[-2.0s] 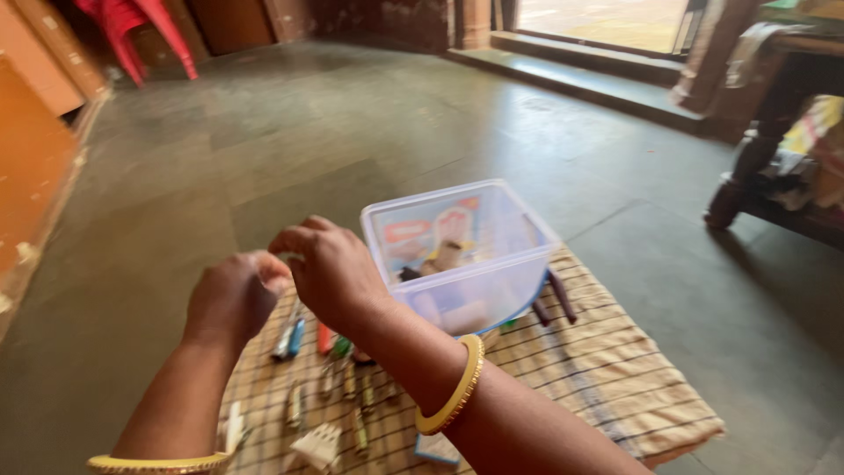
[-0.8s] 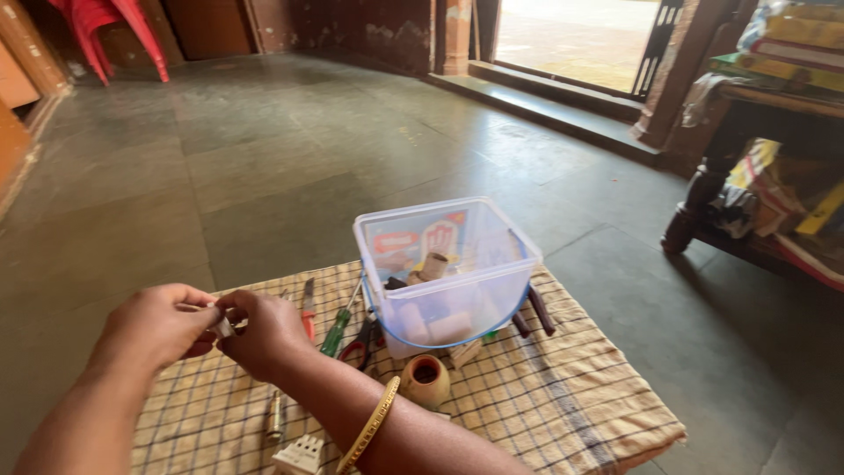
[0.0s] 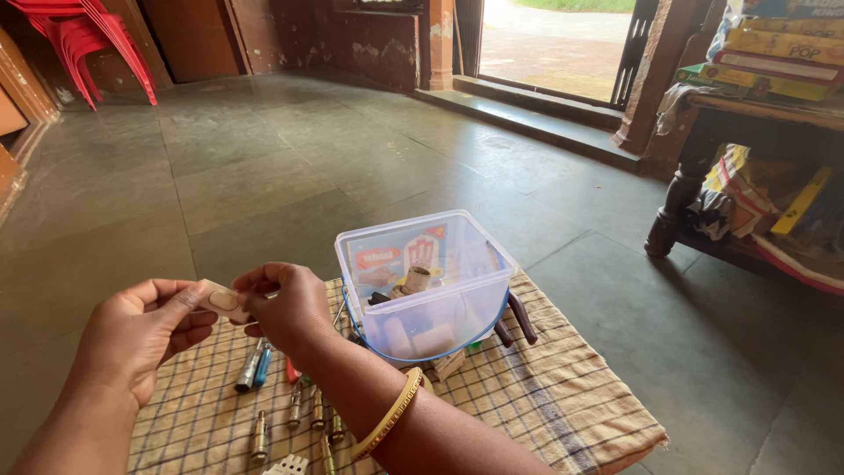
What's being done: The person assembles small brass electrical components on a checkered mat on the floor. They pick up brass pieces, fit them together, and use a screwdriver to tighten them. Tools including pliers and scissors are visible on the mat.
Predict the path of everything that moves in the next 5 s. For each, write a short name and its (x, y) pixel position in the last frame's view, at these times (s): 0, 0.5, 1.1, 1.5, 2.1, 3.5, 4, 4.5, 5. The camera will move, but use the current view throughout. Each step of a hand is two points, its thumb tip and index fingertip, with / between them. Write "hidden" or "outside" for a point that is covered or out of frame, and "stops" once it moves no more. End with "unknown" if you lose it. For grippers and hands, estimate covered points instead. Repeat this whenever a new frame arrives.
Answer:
cream electrical switch: (226, 302) (246, 289) (296, 235) (393, 214) (421, 229) hidden hidden hidden hidden
left hand: (194, 287)/(201, 294) (203, 290)/(212, 288) (257, 244)/(258, 237) (366, 229)/(356, 222) (399, 244)/(388, 244) (392, 260)/(385, 255) (390, 260)/(380, 255) (393, 259)/(388, 256) (381, 241)/(374, 241)
right hand: (237, 295)/(238, 289) (267, 284)/(261, 277) (308, 244)/(299, 224) (384, 222)/(379, 213) (400, 247)/(404, 229) (384, 248)/(405, 247) (394, 257)/(401, 249) (394, 251)/(406, 247) (402, 233)/(395, 230)

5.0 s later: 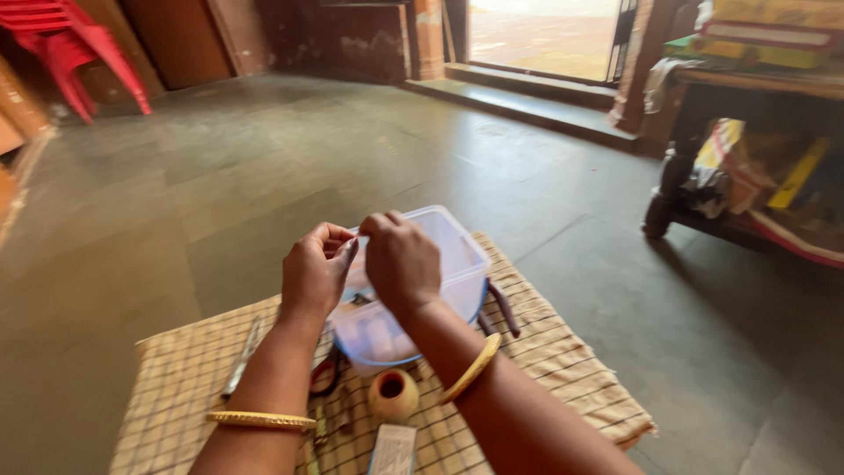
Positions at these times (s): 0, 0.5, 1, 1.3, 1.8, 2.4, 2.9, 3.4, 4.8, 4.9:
cream electrical socket block: hidden outside outside outside outside (203, 333) (296, 246) (352, 240) (357, 257) (358, 301)
left hand: (354, 242)/(348, 243) (312, 288)/(312, 284) (275, 426)/(271, 420) outside/(273, 459) outside/(256, 473) (188, 314)/(196, 306) (281, 241)/(290, 232) (338, 236)/(348, 227) (342, 252)/(355, 247) (345, 251)/(355, 247)
right hand: (371, 235)/(364, 232) (322, 270)/(314, 269) (255, 306)/(249, 299) (207, 372)/(201, 367) (249, 406)/(237, 401) (223, 332)/(225, 303) (311, 229)/(314, 230) (362, 232)/(358, 218) (368, 248)/(364, 231) (368, 248)/(364, 232)

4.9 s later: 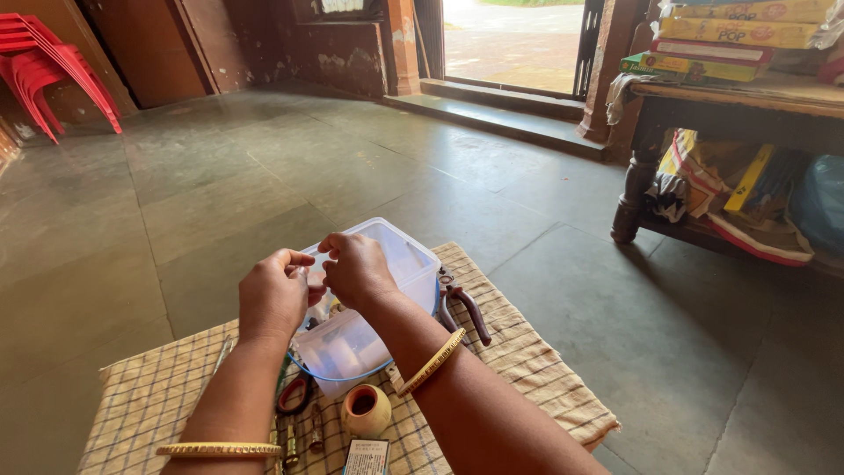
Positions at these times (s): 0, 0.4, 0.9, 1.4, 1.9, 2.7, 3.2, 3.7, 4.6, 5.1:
small blue printed box: (367, 458) (367, 458) (367, 458) (367, 458) (379, 458) (279, 258) (302, 266) (305, 260) (308, 264) (304, 268)
left hand: (304, 268)/(315, 264) (305, 268)/(316, 264) (272, 262)/(282, 254) (204, 346)/(212, 340) outside/(339, 417) (289, 272)/(268, 252) (287, 248)/(283, 263) (286, 260)/(282, 257) (289, 279)/(288, 268) (293, 285)/(293, 274)
right hand: (330, 264)/(326, 249) (330, 266)/(326, 252) (320, 268)/(318, 254) (234, 281)/(223, 263) (254, 283)/(247, 270) (300, 238)/(295, 230) (318, 253)/(318, 250) (328, 245)/(324, 239) (327, 260)/(331, 244) (321, 256)/(322, 242)

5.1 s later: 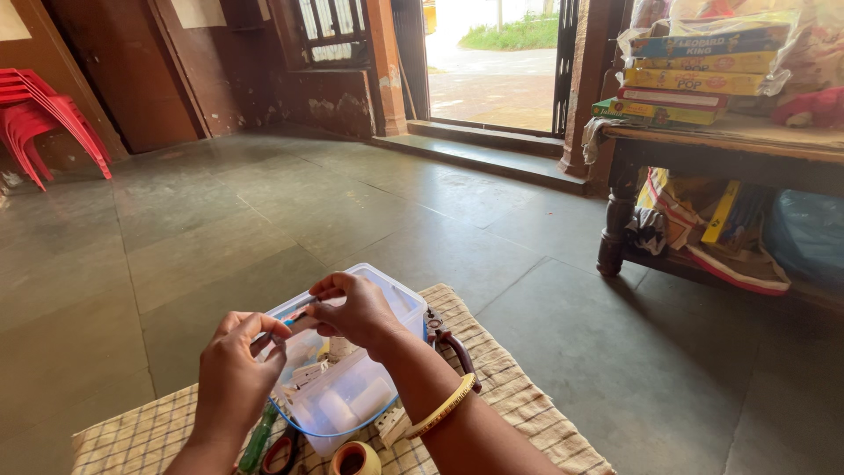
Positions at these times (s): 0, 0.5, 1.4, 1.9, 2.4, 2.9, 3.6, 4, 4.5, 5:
beige tape roll: (355, 460) (355, 460) (355, 460) (355, 460) outside (335, 451) (336, 290) (339, 302) hidden hidden
left hand: (280, 342)/(281, 331) (293, 327)/(285, 301) (327, 315)/(328, 309) (324, 373)/(323, 364) outside/(361, 473) (343, 454)/(330, 431) (339, 299)/(325, 292) (349, 318)/(339, 306) (345, 326)/(339, 325) (342, 329)/(344, 324)
right hand: (309, 311)/(310, 296) (322, 317)/(316, 293) (330, 300)/(329, 281) (332, 302)/(321, 292) (313, 357)/(301, 357) (327, 359)/(316, 356) (345, 276)/(353, 266) (342, 297)/(354, 284) (351, 312)/(353, 294) (361, 311)/(351, 306)

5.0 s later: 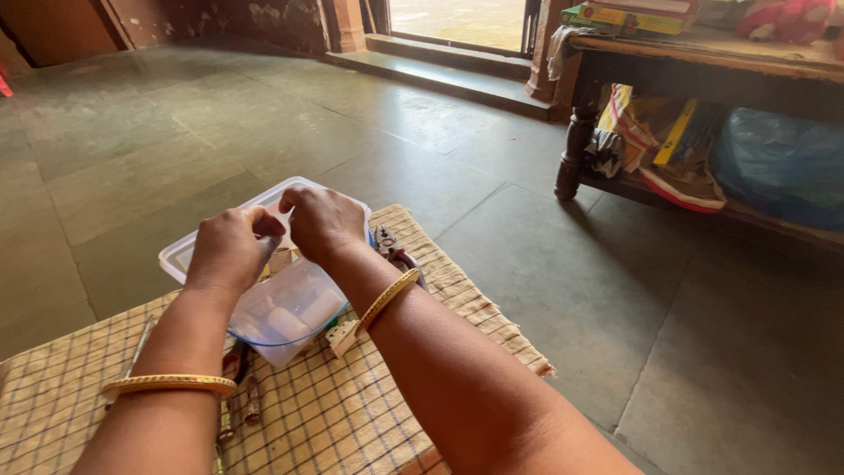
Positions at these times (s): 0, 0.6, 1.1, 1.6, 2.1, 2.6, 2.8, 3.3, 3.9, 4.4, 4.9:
clear plastic container with blue handles: (273, 273) (284, 268) (215, 259) outside outside outside outside (1, 350) (4, 352) (2, 354) outside
left hand: (277, 232)/(279, 228) (228, 239)/(208, 199) (114, 263)/(121, 251) outside outside outside outside outside outside outside outside
right hand: (296, 213)/(286, 209) (334, 215)/(345, 193) (285, 178)/(270, 170) (38, 275)/(31, 250) (13, 334)/(18, 301) outside/(9, 312) outside/(15, 316) outside/(21, 319) (8, 344)/(29, 326) (12, 343)/(30, 328) outside/(13, 294)

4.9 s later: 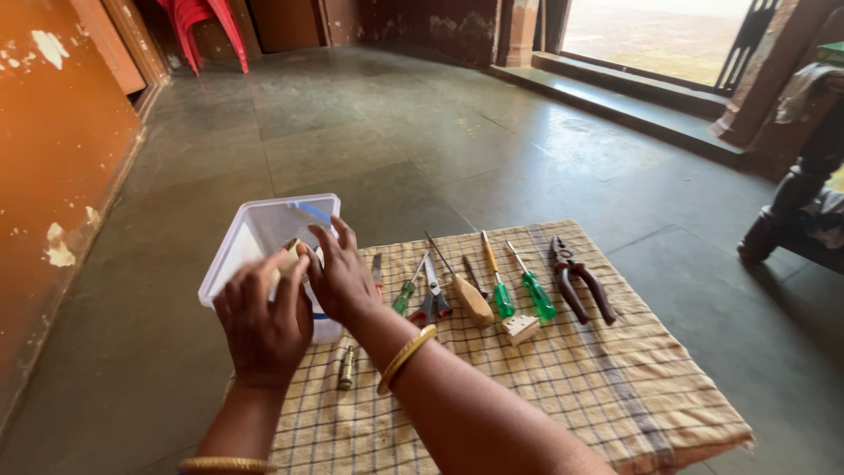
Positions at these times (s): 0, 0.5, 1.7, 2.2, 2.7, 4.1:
brass anchor bolt: (347, 368) (338, 358) (331, 362) (324, 278) (288, 220) hidden
left hand: (297, 284)/(301, 261) (357, 364)/(344, 355) (349, 366)/(346, 356) (336, 291)/(326, 278) (271, 217)/(279, 207) (274, 242)/(278, 237)
right hand: (302, 248)/(313, 223) (360, 350)/(352, 319) (354, 360)/(355, 355) (357, 274)/(360, 269) (308, 226)/(306, 209) (287, 253)/(284, 244)

